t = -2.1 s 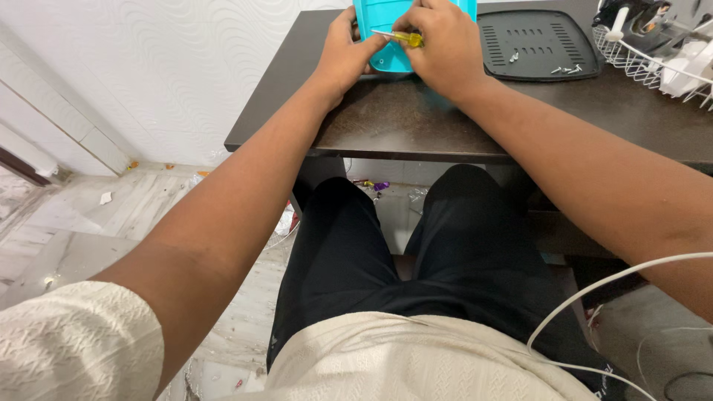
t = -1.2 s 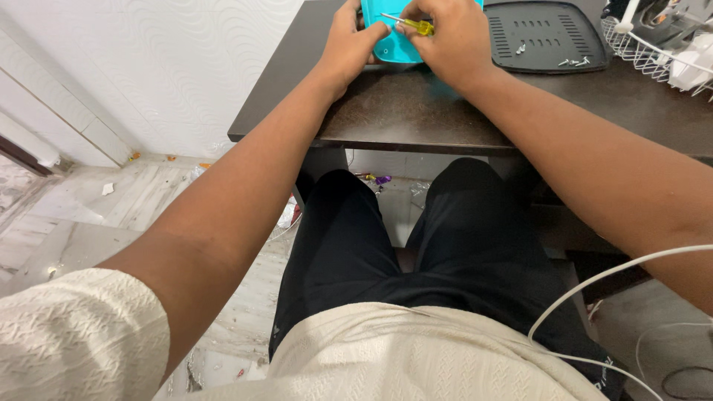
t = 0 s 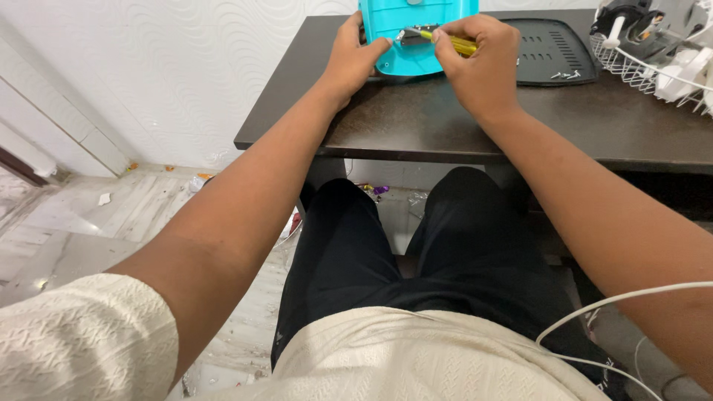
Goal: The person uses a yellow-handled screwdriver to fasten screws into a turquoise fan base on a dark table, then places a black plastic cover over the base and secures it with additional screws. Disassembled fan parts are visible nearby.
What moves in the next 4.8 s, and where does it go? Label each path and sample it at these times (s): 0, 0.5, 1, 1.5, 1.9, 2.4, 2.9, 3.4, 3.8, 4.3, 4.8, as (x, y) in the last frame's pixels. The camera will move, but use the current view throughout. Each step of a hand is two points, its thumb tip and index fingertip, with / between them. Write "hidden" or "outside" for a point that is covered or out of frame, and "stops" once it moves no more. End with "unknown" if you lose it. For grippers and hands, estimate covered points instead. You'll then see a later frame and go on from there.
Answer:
yellow-handled screwdriver: (446, 40) (438, 50) (428, 36) (426, 34) (426, 30) (428, 29) (423, 31) stops
right hand: (439, 34)/(441, 34) (433, 45)/(435, 44) (430, 47)/(442, 14) (427, 50)/(440, 22) (420, 28)/(437, 20) (423, 29)/(443, 24) (422, 29)/(446, 26) (414, 29)/(438, 24) (420, 32)/(443, 26) (422, 25)/(440, 19) (423, 29)/(442, 26)

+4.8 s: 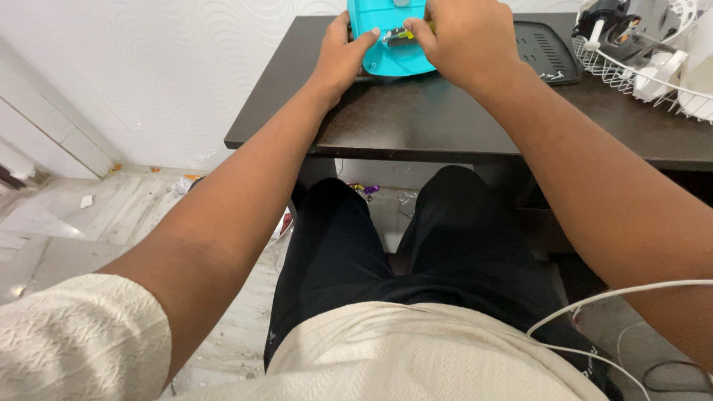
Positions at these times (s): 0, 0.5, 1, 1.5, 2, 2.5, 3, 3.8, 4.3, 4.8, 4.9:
turquoise plastic fan base: (398, 19) (397, 16) (397, 17) (395, 16) (391, 18) (388, 18) (381, 19) (388, 16) (392, 13) (392, 16) (397, 18)
yellow-handled screwdriver: (410, 32) (409, 28) (411, 29) (411, 26) (410, 30) (399, 33) (391, 41) (393, 38) (400, 33) (479, 15) (517, 10)
left hand: (377, 30)/(369, 15) (374, 30)/(368, 15) (371, 32)/(363, 15) (372, 29)/(364, 13) (367, 32)/(359, 13) (362, 40)/(359, 20) (361, 41)/(353, 17) (361, 40)/(355, 18) (356, 44)/(352, 24) (351, 14)/outside (368, 4)/outside
right hand: (411, 27)/(431, 25) (410, 31)/(427, 17) (408, 31)/(427, 19) (411, 32)/(424, 20) (409, 37)/(417, 22) (398, 32)/(417, 30) (392, 49)/(409, 44) (387, 37)/(403, 33) (393, 34)/(405, 47) (475, 18)/(476, 18) (509, 21)/(514, 24)

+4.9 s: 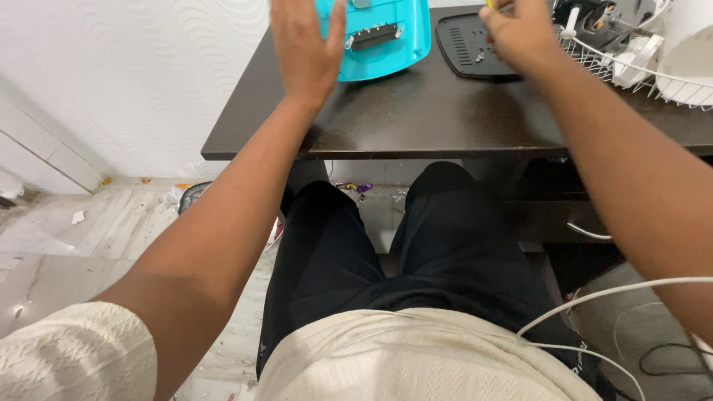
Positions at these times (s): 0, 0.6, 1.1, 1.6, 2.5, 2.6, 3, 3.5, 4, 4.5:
turquoise plastic fan base: (372, 19) (401, 30) (368, 8) (362, 6) (359, 6) (359, 6) (361, 8) (360, 3) (360, 9) (364, 10)
yellow-handled screwdriver: (491, 4) (513, 21) (515, 16) (517, 16) (500, 35) (494, 40) (496, 34) (449, 14) (423, 24) (425, 22)
small silver screw: (481, 55) (481, 55) (481, 55) (481, 55) (481, 55) (481, 55) (480, 54) (417, 26) (393, 29) (396, 31)
left hand: (343, 6)/outside (397, 45)/(392, 24) (394, 46)/(394, 33) (391, 46)/(387, 28) stops
right hand: (485, 15)/(490, 18) (501, 24)/(511, 27) (505, 21)/(507, 22) (508, 21)/(509, 23) (491, 52)/(490, 42) (487, 55)/(482, 47) (482, 50)/(485, 44) (417, 27)/(424, 23) (401, 33)/(400, 22) (402, 30)/(404, 26)

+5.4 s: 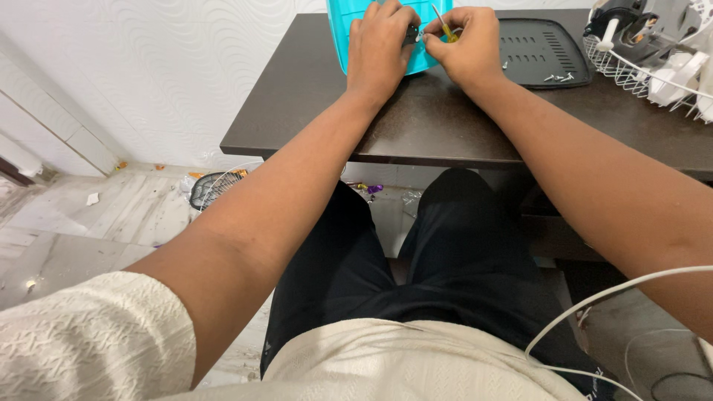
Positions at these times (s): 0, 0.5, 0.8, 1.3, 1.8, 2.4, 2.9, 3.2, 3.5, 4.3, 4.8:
turquoise plastic fan base: (393, 9) (410, 16) (396, 21) (394, 22) (394, 21) (397, 24) (395, 23) (396, 25) (395, 24) (396, 17) (399, 7)
yellow-handled screwdriver: (447, 29) (445, 30) (448, 27) (446, 29) (446, 28) (447, 32) (445, 32) (444, 34) (443, 33) (485, 11) (458, 21)
left hand: (409, 46)/(414, 25) (413, 33)/(407, 9) outside (340, 10)/(335, 6) (340, 11)/(338, 9) (342, 10)/(338, 17) (341, 12)/(339, 18) (342, 12)/(339, 21) (342, 14)/(339, 20) outside (410, 54)/(414, 23)
right hand: (427, 36)/(432, 32) (429, 37)/(429, 29) (427, 35)/(429, 28) (425, 38)/(431, 33) (428, 36)/(427, 27) (424, 42)/(431, 36) (425, 40)/(432, 35) (426, 41)/(432, 30) (428, 40)/(432, 33) (481, 25)/(485, 13) (451, 35)/(467, 13)

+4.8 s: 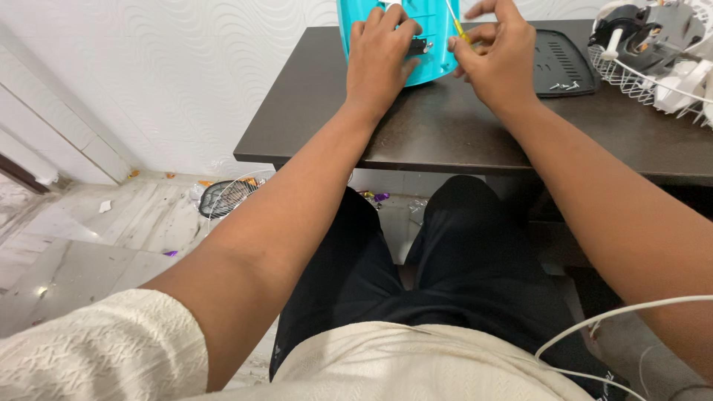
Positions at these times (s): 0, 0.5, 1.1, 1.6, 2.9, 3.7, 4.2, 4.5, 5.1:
turquoise plastic fan base: (403, 18) (401, 19) (401, 22) (401, 22) (398, 21) (397, 19) (383, 23) stops
yellow-handled screwdriver: (461, 31) (469, 36) (469, 36) (463, 38) (450, 37) (447, 37) (448, 43) (448, 36) (445, 42)
left hand: (414, 63)/(418, 33) (407, 60)/(410, 35) (407, 60)/(409, 35) (408, 59)/(410, 35) (406, 61)/(406, 36) (407, 60)/(406, 36) (457, 49)/(449, 25) (450, 45)/(451, 29) (458, 45)/(446, 32)
right hand: (455, 45)/(470, 23) (458, 33)/(465, 29) (462, 26)/(465, 31) (459, 25)/(466, 37) (452, 32)/(467, 34) (454, 27)/(487, 39) (455, 19)/(483, 49) (455, 48)/(469, 33) (457, 43)/(480, 50)

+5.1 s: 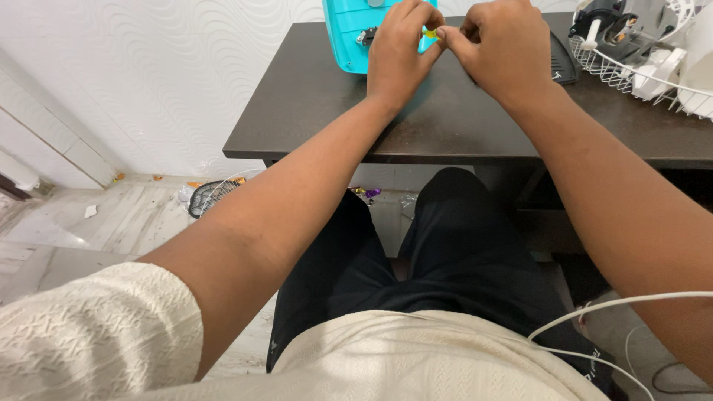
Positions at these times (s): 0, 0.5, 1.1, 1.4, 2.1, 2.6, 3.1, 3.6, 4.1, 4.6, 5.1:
turquoise plastic fan base: (372, 18) (382, 14) (391, 16) (405, 18) (405, 17) (405, 16) (405, 16) (405, 16) (399, 16) (397, 18) (394, 20)
yellow-handled screwdriver: (433, 33) (439, 28) (447, 34) (457, 39) (461, 33) (461, 32) (459, 32) (458, 31) (448, 33) (462, 41) (454, 40)
small silver screw: hidden hidden (419, 31) (430, 36) (433, 36) (434, 37) (434, 38) (433, 38) (428, 38) (428, 43) (424, 42)
left hand: (446, 36)/(434, 24) (412, 58)/(405, 45) (404, 70)/(409, 63) (414, 73)/(418, 74) (419, 77)/(423, 76) (422, 77)/(424, 77) (421, 78)/(424, 79) (421, 79)/(423, 79) (417, 77)/(422, 77) (419, 79)/(417, 59) (364, 30)/(356, 25)
right hand: (446, 35)/(468, 41) (447, 32)/(459, 26) (443, 40)/(453, 30) (450, 47)/(460, 40) (450, 40)/(465, 31) (450, 39)/(464, 26) (457, 38)/(466, 27) (460, 42)/(465, 27) (443, 35)/(462, 31) (455, 45)/(472, 40) (448, 49)/(457, 35)

